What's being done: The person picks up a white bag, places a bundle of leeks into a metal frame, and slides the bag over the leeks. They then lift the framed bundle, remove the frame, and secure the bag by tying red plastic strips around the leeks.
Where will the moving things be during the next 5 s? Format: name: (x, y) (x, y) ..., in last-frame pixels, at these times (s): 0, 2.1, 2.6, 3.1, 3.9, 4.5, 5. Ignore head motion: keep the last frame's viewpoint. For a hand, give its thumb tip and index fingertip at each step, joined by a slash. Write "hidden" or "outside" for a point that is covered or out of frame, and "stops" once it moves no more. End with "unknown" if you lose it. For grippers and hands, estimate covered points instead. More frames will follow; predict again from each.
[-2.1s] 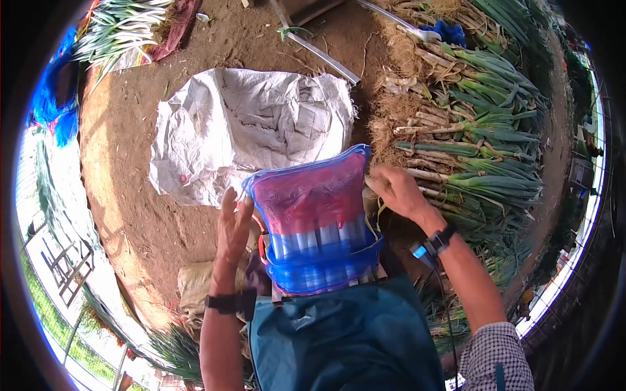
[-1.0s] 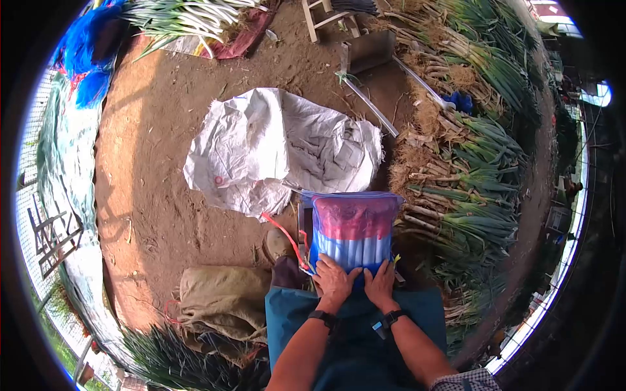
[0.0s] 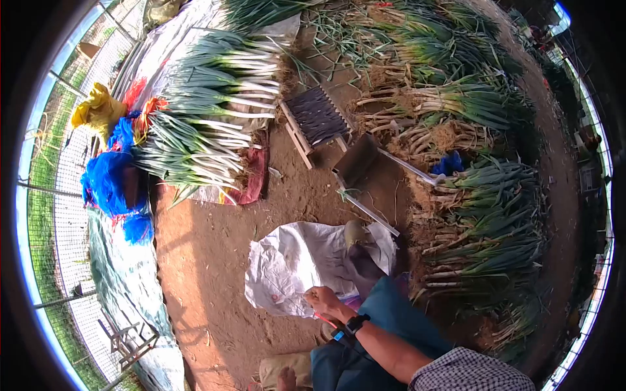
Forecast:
metal rack with dark plate and two arms: (362, 166) (364, 145) (369, 145) stops
left hand: (289, 364)/(286, 362) (237, 272)/(235, 275) (295, 159)/(288, 166) (286, 129)/(280, 135) (295, 155)/(288, 161) (300, 198)/(298, 196) (291, 231)/(286, 228)
right hand: (304, 301)/(305, 299) (426, 151)/(425, 156) (418, 178)/(421, 182) (273, 363)/(272, 367) (210, 305)/(210, 304) (229, 330)/(225, 327) (218, 341)/(216, 339)

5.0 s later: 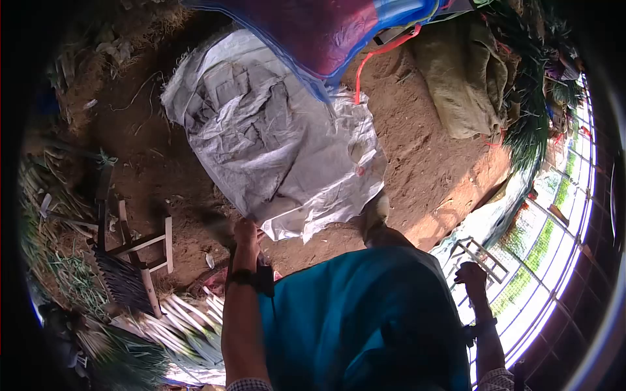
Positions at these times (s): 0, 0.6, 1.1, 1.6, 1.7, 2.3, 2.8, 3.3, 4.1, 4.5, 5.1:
white woven sack: (274, 142) (245, 241) (211, 260) (194, 279) (170, 282) (208, 131) (249, 114) (245, 115) (243, 131) stops
left hand: (253, 216)/(255, 218) (307, 340)/(317, 340) (212, 320)/(217, 308) (162, 325)/(168, 314) (160, 340)/(163, 330) (236, 79)/(210, 67) (335, 210)/(328, 198) (247, 182)/(245, 186) (341, 269)/(327, 252) (266, 355)/(260, 348) outside
right hand: (462, 269)/(459, 268) (330, 336)/(338, 314) (291, 366)/(289, 345) (333, 365)/(332, 346) (333, 360)/(330, 341) (376, 247)/(365, 248) (398, 238)/(392, 238) (428, 201)/(426, 194) (486, 227)/(482, 220) (466, 299)/(466, 294) (547, 245)/(538, 234)

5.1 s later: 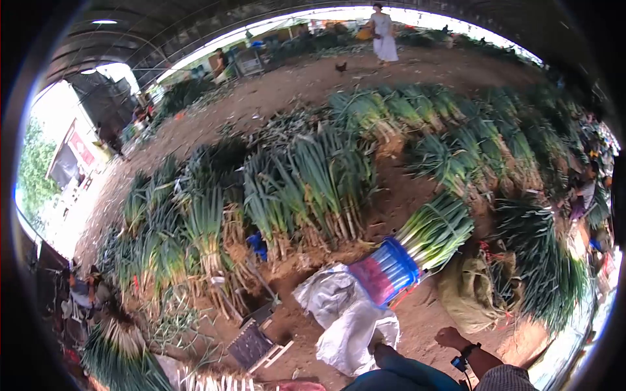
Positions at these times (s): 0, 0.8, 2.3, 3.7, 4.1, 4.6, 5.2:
white woven sack: (344, 318) (344, 318) (344, 318) (363, 329) (340, 327) (324, 334) (320, 339)
left hand: (298, 380)/(297, 382) outside outside (382, 340)/(375, 337) (343, 337)/(341, 341) (326, 353)/(327, 353) (320, 367)/(322, 368)
right hand: (435, 339)/(438, 340) outside (479, 354)/(479, 358) (394, 331)/(397, 324) (373, 342)/(372, 339) (376, 316)/(375, 313) (360, 329)/(358, 326)

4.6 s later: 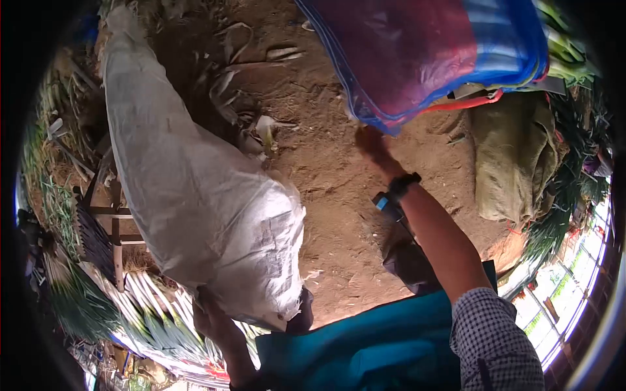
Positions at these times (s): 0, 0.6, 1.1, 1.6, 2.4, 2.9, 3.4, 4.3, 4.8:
white woven sack: (205, 195) (207, 212) (206, 191) (190, 165) (183, 95) stops
leek bundle in blue mesh bag: (460, 49) (460, 49) (460, 49) (460, 49) (460, 49) (460, 49) (460, 49) (481, 25) (470, 25)
left hand: (201, 291)/(207, 281) (200, 322)/(207, 318) (200, 324)/(196, 317) (171, 312)/(157, 296) (392, 176)/(375, 145) (342, 311)/(318, 297) unknown
right hand: (345, 136)/(344, 127) (302, 179)/(298, 164) (270, 176)/(259, 170) (255, 162)/(251, 148) (492, 292)/(490, 287) (542, 280)/(536, 274) (528, 320)/(530, 317) (571, 257)/(564, 263) (574, 230)/(571, 234)

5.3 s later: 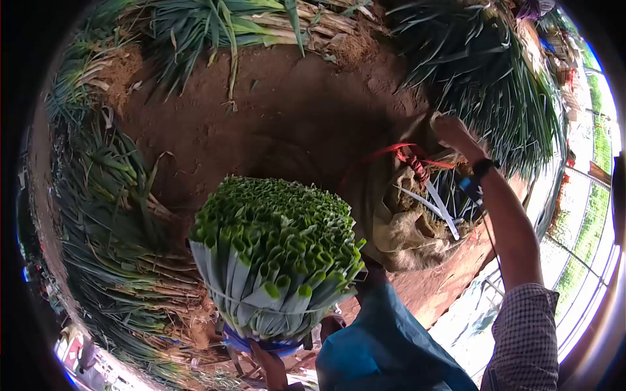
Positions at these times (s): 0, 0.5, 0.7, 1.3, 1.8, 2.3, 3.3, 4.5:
leek bundle in blue mesh bag: (274, 264) (296, 272) (292, 276) (295, 276) (302, 267) (300, 287) (280, 337) (276, 380)
large metal bundling frame: (275, 296) (250, 253) (242, 238) (233, 236) (227, 263) (219, 303) (203, 358) (244, 366)
left hand: (262, 342)/(252, 336) (258, 340)/(261, 340) (254, 340)/(259, 340) (255, 339)/(260, 339) (254, 343)/(259, 342) (252, 371)/(254, 368) outside outside
right hand: (432, 138)/(432, 137) (298, 177)/(299, 178) (309, 178)/(309, 176) (345, 172)/(344, 165) (382, 175)/(381, 163) (387, 268)/(388, 253) outside/(275, 390) outside

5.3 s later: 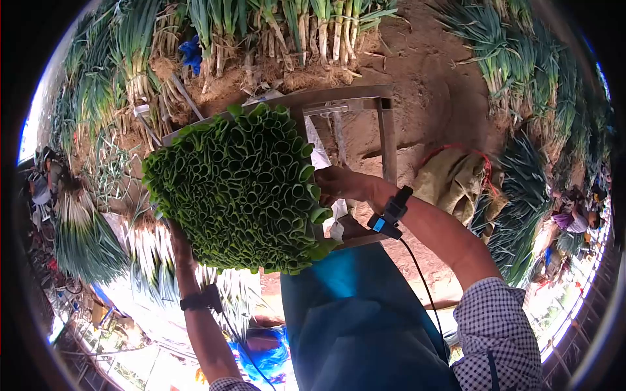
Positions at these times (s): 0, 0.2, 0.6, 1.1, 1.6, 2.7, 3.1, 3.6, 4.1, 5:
leek bundle in blue mesh bag: (240, 191) (240, 192) (222, 198) (293, 176) (310, 173) (289, 178) (301, 172) (303, 173) (221, 204) (214, 211)
large metal bundling frame: (347, 122) (330, 119) (317, 126) (274, 89) (288, 64) (260, 91) (273, 67) (275, 68) (303, 120) (289, 144)
folding stool with woven seat: (172, 200) (172, 200) (172, 200) (172, 200) (173, 198) (196, 195) (206, 191) (195, 187) (147, 202) (147, 202)
left hand: (170, 221)/(177, 210) (176, 221)/(183, 212) (169, 231)/(173, 218) (187, 225)/(174, 215) (183, 209)/(179, 206) (208, 230)/(202, 222) (201, 209)/(205, 206) (190, 206)/(198, 200) (161, 234)/(178, 222) (177, 231)/(183, 226)
right hand: (314, 188)/(307, 187) (307, 186)/(299, 178) (321, 195)/(317, 165) (347, 180)/(358, 152) (355, 173)/(367, 147) (348, 185)/(357, 161) (341, 185)/(350, 164) (336, 177)/(345, 160) (318, 193)/(322, 178) (275, 209)/(281, 194)

